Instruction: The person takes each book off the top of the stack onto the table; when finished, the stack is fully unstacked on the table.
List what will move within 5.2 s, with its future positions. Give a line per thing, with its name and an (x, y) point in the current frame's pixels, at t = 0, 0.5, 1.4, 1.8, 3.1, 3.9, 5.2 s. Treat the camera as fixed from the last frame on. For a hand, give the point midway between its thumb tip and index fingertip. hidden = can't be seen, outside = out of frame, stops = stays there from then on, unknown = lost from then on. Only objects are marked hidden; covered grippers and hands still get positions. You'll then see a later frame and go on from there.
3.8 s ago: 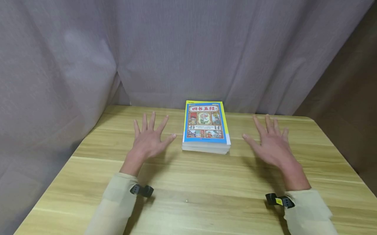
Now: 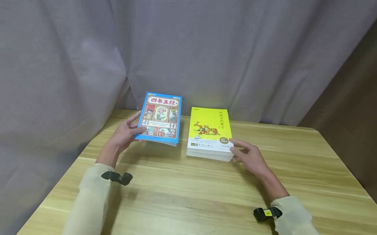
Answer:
blue book with red illustrated panels: hidden (142, 122) (129, 129) (127, 129) stops

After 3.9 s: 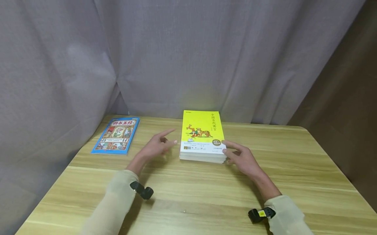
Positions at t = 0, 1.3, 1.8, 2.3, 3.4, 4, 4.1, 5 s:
yellow book with tiger picture: (202, 132) (202, 131) (199, 132) (195, 134) (187, 137) (182, 134) (181, 132) (160, 131)
left hand: (183, 135) (197, 133) (194, 134) (187, 134) (179, 140) (174, 137) (173, 137) (152, 134)

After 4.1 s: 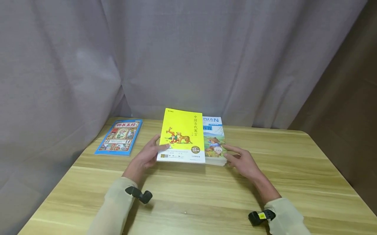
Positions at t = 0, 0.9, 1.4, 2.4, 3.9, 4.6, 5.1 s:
yellow book with tiger picture: (182, 134) (162, 133) (155, 136) (159, 140) stops
left hand: (175, 138) (155, 136) (148, 137) (151, 140) (181, 142) (192, 143) (196, 145)

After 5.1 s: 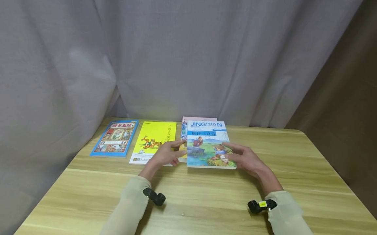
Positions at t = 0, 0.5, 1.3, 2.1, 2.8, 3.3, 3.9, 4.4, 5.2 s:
blue and white JINGDIAN book: (209, 143) (211, 141) (236, 133) (244, 144) (243, 145) (243, 146) (243, 141) stops
pale pink and yellow Alice book: (184, 138) (184, 138) (184, 138) (184, 138) (184, 138) (184, 138) (184, 138) (184, 138) (196, 138)
right hand: (230, 149) (233, 147) (258, 138) (265, 146) (265, 150) (267, 149) (248, 141) (229, 145) (222, 148)

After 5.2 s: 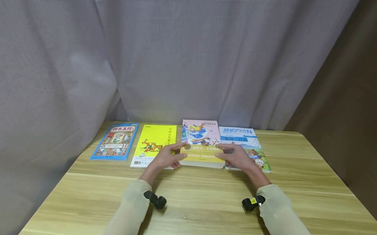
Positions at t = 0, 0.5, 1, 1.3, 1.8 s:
pale pink and yellow Alice book: (202, 140) (204, 141) (209, 147) (209, 147) (213, 145)
right hand: (222, 150) (225, 150) (229, 154) (229, 150) (234, 147)

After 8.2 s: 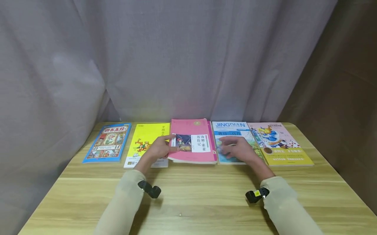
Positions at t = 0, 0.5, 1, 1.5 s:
pink book with white title label: (191, 140) (187, 143) (182, 146) (178, 150)
left hand: (184, 142) (179, 142) (173, 146) (167, 148)
right hand: (226, 144) (218, 147) stops

